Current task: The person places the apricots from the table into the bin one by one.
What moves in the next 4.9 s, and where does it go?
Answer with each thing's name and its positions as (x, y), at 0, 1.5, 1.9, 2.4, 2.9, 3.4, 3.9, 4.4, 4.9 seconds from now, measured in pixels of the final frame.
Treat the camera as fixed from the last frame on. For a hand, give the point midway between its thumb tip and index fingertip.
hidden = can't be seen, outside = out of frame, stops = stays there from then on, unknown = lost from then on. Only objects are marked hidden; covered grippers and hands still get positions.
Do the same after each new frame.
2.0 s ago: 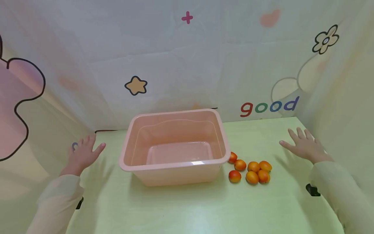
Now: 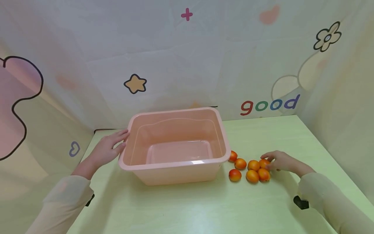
orange apricot: (265, 164) (240, 122) (216, 118) (193, 120) (185, 131) (183, 140) (187, 158) stops
right hand: (259, 161) (237, 122) (215, 119) (194, 119) (187, 131) (185, 141) (182, 140) (194, 121) (217, 107)

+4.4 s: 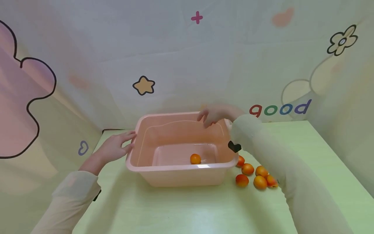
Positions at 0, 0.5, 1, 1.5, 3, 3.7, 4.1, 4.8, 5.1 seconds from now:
red-orange apricot: (240, 162) (240, 162) (240, 162) (240, 162) (241, 154) (243, 138) (240, 125) (219, 115) (207, 118)
right hand: (201, 124) (225, 110) (237, 123) (235, 144) (234, 152) (239, 136) (237, 125) (218, 116) (206, 119)

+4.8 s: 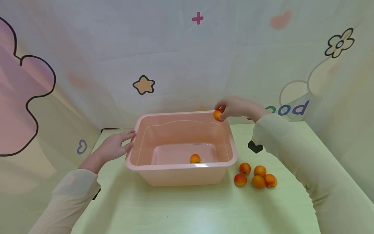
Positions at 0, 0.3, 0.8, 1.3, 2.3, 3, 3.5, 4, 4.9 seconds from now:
red-orange apricot: (219, 115) (207, 118) (196, 124) (193, 134) (196, 153) stops
right hand: (217, 116) (206, 119) (196, 125) (195, 134) (193, 142) (198, 130) (211, 122) (230, 121) (240, 149)

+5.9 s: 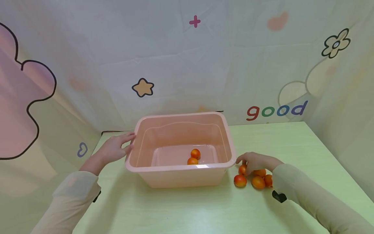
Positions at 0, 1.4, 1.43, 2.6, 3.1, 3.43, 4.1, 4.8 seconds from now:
orange apricot: (244, 170) (246, 141) (246, 140) (213, 122) (196, 127) (188, 129) (184, 138) (182, 148)
right hand: (238, 166) (241, 141) (241, 140) (211, 123) (195, 128) (191, 130) (185, 138) (181, 145)

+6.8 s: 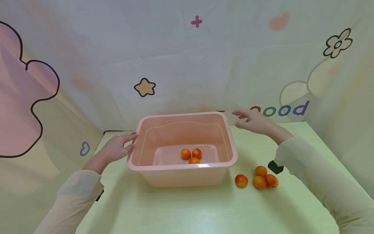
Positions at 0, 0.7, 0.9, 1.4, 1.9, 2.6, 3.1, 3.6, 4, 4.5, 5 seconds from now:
red-orange apricot: (241, 181) (241, 181) (241, 181) (241, 181) (241, 180) (241, 175) (242, 162) (242, 143) (241, 130) (226, 121) (208, 121)
right hand: (232, 119) (236, 145) (236, 152) (234, 164) (235, 173) (237, 171) (238, 161) (238, 142) (237, 130) (224, 122) (207, 123)

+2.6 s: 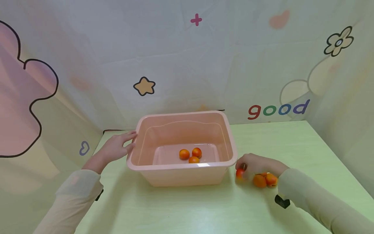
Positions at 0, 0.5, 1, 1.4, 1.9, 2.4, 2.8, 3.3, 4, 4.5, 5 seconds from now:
red-orange apricot: (241, 174) (242, 162) (242, 142) (241, 130) (227, 120) (208, 120) (195, 123) (185, 131) (177, 141) (173, 147) (173, 158)
right hand: (237, 171) (238, 160) (238, 141) (237, 129) (224, 121) (207, 122) (195, 125) (185, 132) (180, 140) (177, 143) (172, 145)

